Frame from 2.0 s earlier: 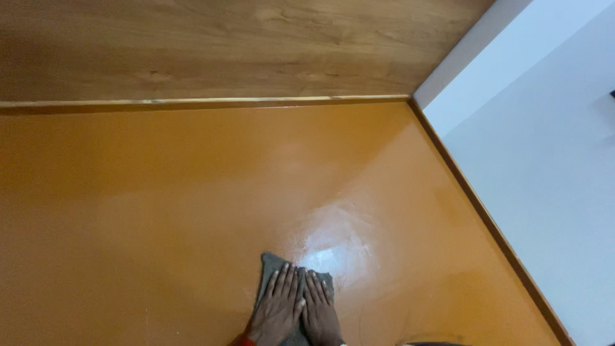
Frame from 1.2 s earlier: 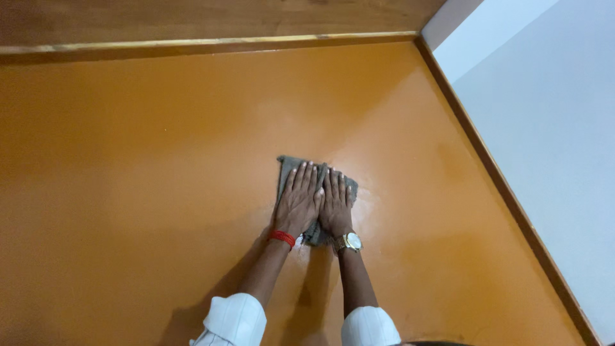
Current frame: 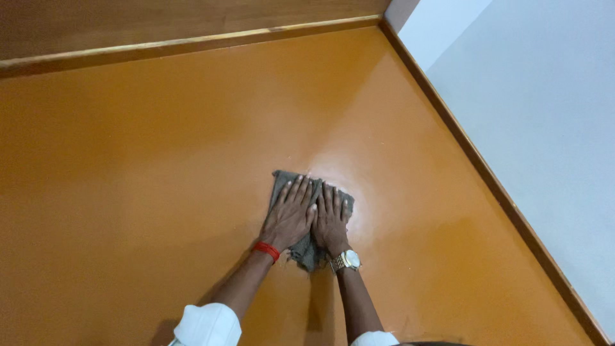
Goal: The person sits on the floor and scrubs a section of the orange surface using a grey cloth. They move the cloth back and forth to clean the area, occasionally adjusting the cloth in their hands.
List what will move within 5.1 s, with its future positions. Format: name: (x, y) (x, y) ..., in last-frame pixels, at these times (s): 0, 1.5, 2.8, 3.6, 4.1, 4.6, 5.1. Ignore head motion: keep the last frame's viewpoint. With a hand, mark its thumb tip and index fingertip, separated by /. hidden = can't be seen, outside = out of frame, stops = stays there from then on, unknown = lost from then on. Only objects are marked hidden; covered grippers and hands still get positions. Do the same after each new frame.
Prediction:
grey cloth: (310, 215) (342, 217) (355, 249) (359, 220) (351, 255) (369, 214) (369, 188)
left hand: (312, 207)/(310, 181) (345, 209)/(344, 183) (362, 244)/(360, 217) (368, 220)/(362, 192) (358, 257)/(356, 224) (384, 213)/(374, 183) (383, 185)/(372, 156)
right hand: (314, 210)/(321, 188) (346, 214)/(353, 194) (357, 250)/(366, 229) (364, 221)/(378, 204) (356, 257)/(371, 239) (376, 215)/(382, 194) (374, 189)/(380, 168)

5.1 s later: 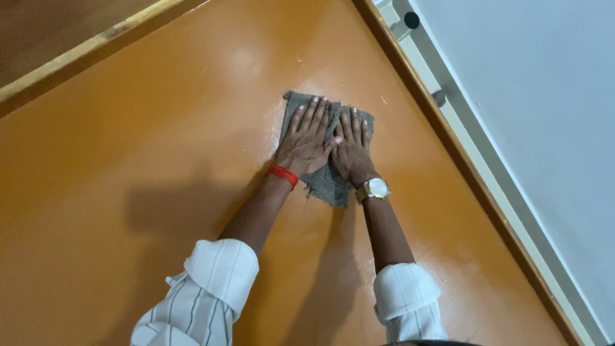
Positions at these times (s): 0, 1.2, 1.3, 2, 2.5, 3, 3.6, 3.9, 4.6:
grey cloth: (326, 143) (325, 144) (325, 142) (326, 202) (341, 129) (341, 134) (344, 138) (347, 93) (342, 89)
left hand: (337, 138)/(324, 106) (339, 136)/(327, 105) (339, 133)/(328, 103) (340, 203)/(329, 173) (351, 122)/(344, 96) (356, 131)/(346, 104) (358, 130)/(347, 103) (362, 82)/(348, 52) (354, 82)/(341, 54)
right hand: (334, 143)/(340, 119) (333, 141)/(343, 122) (333, 139)/(342, 121) (337, 206)/(344, 183) (347, 127)/(357, 108) (351, 133)/(362, 108) (350, 136)/(360, 114) (354, 90)/(362, 63) (352, 84)/(360, 57)

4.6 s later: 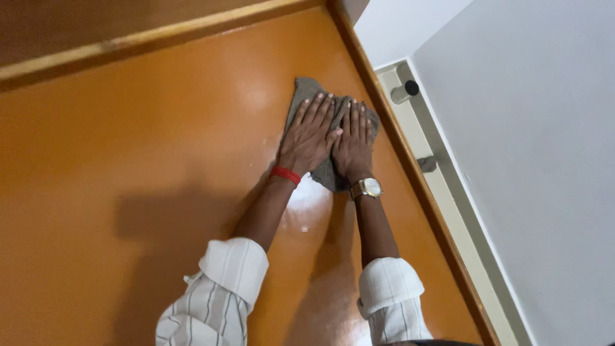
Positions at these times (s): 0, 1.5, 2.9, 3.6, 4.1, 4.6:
grey cloth: (328, 134) (270, 161) (209, 198) (199, 261) (225, 168) (216, 164)
left hand: (339, 130)/(331, 101) (276, 157)/(268, 129) (215, 193)/(202, 164) (207, 261)/(195, 229) (222, 153)/(203, 128) (213, 158)/(198, 131)
right hand: (338, 130)/(349, 107) (278, 157)/(289, 132) (217, 193)/(223, 165) (212, 260)/(214, 228) (236, 158)/(235, 135) (226, 161)/(230, 131)

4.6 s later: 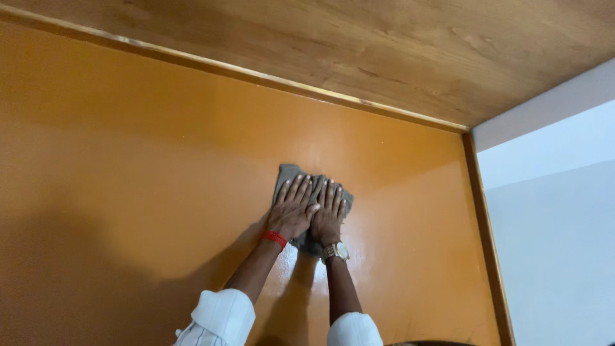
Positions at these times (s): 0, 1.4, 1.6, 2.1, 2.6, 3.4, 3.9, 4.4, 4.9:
grey cloth: (310, 209) (273, 198) (268, 205) (234, 304) (241, 272) (247, 239) (229, 307) (242, 249) (247, 221)
left hand: (316, 205)/(308, 180) (273, 188)/(263, 165) (272, 200)/(260, 175) (241, 309)/(229, 276) (250, 266)/(238, 236) (255, 235)/(241, 208) (239, 308)/(228, 273) (248, 240)/(236, 214) (253, 214)/(239, 192)
right hand: (315, 206)/(325, 184) (280, 197)/(285, 174) (274, 203)/(281, 177) (244, 303)/(252, 273) (248, 265)/(251, 236) (254, 234)/(261, 210) (234, 309)/(244, 275) (248, 239)/(252, 214) (253, 214)/(257, 191)

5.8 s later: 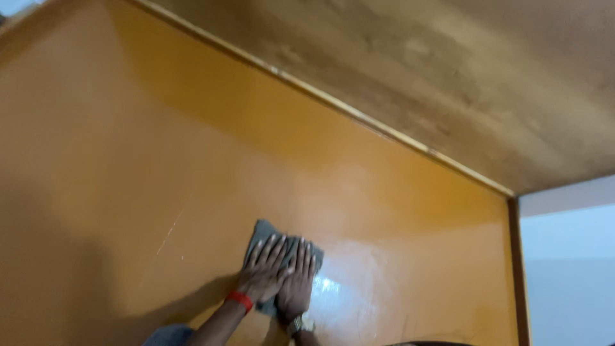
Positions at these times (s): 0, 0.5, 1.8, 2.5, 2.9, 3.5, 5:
grey cloth: (282, 266) (298, 218) (280, 270) (302, 222) (277, 278) (281, 248) (270, 253)
left hand: (290, 270)/(284, 241) (306, 213)/(299, 193) (289, 270)/(285, 242) (310, 223)/(302, 200) (287, 286)/(282, 253) (286, 247)/(282, 221) (275, 249)/(270, 221)
right hand: (283, 271)/(295, 246) (304, 214)/(312, 198) (283, 267)/(295, 245) (308, 221)/(315, 203) (285, 284)/(294, 262) (284, 244)/(292, 224) (272, 247)/(280, 227)

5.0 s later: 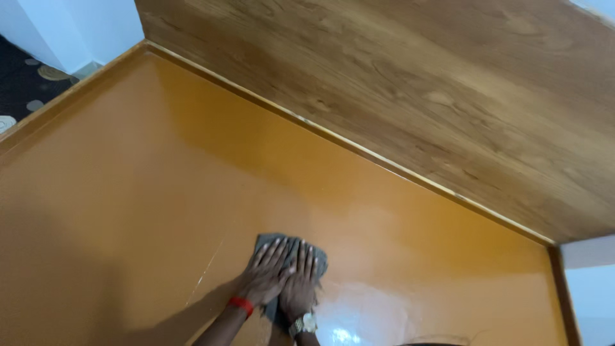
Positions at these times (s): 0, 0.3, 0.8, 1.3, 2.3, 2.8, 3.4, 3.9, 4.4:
grey cloth: (287, 275) (295, 231) (241, 286) (211, 300) (208, 253) (188, 280) (209, 197) (178, 265) (160, 271)
left hand: (293, 270)/(287, 242) (299, 224)/(293, 203) (244, 290)/(238, 259) (216, 305)/(206, 272) (210, 258)/(200, 231) (189, 284)/(180, 255) (209, 188)/(200, 168) (180, 273)/(169, 244) (162, 275)/(153, 245)
right hand: (290, 269)/(298, 249) (295, 225)/(301, 209) (242, 287)/(251, 262) (213, 299)/(224, 269) (207, 254)/(215, 229) (184, 282)/(194, 251) (207, 194)/(215, 173) (175, 270)/(184, 242) (158, 272)/(167, 241)

